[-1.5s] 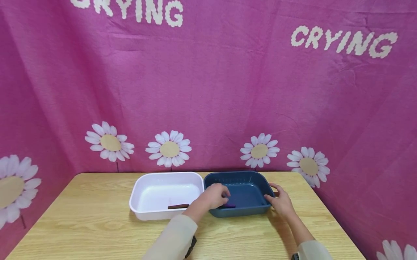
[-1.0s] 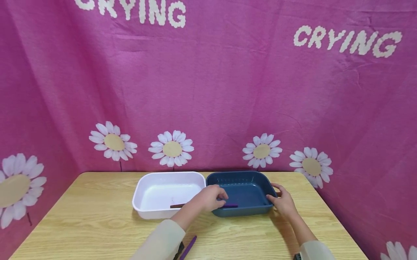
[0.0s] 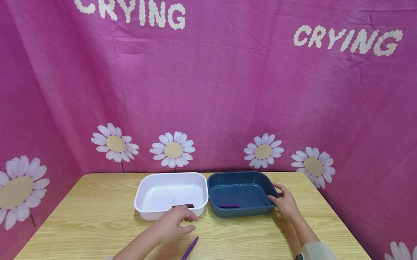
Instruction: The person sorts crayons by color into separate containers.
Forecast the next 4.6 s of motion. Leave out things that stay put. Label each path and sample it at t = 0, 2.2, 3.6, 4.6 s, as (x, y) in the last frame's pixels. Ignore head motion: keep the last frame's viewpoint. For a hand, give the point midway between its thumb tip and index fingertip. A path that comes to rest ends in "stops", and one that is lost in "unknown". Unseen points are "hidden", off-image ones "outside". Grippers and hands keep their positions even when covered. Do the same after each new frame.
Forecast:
purple crayon: hidden hidden (203, 208) (221, 193)

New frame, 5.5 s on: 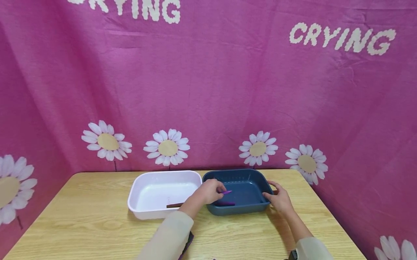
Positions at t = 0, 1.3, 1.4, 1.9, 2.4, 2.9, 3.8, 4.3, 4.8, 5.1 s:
purple crayon: (186, 247) (186, 247) (186, 247) (186, 247) (186, 247) (186, 247) (186, 247) (188, 242) (193, 232) (195, 224)
left hand: (226, 192) (229, 193) (228, 193) (221, 200) (209, 213) (200, 227) (193, 240) (192, 241) (197, 231) (199, 222)

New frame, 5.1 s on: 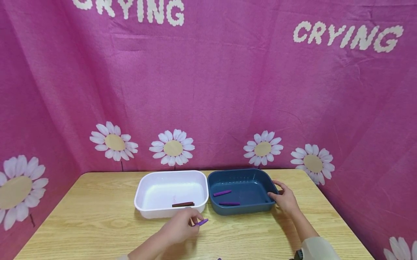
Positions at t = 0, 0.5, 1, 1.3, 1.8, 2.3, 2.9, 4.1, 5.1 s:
purple crayon: (201, 223) (207, 210) (220, 200) (225, 195) (229, 192) (231, 193) (231, 195) (230, 201) (230, 201)
left hand: (204, 221) (211, 208) (222, 198) (227, 194) (232, 191) (232, 191) (233, 193) (231, 201) (215, 254)

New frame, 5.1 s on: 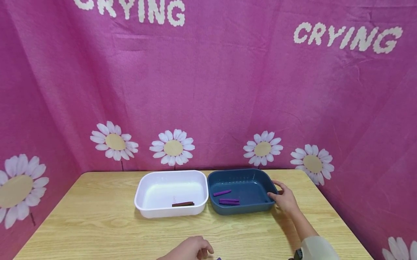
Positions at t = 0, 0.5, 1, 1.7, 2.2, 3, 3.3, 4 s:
purple crayon: (219, 259) hidden hidden (216, 225) (222, 204) (229, 194) (229, 193) hidden
left hand: (214, 253) (218, 258) (218, 257) (219, 223) (225, 202) (230, 192) stops

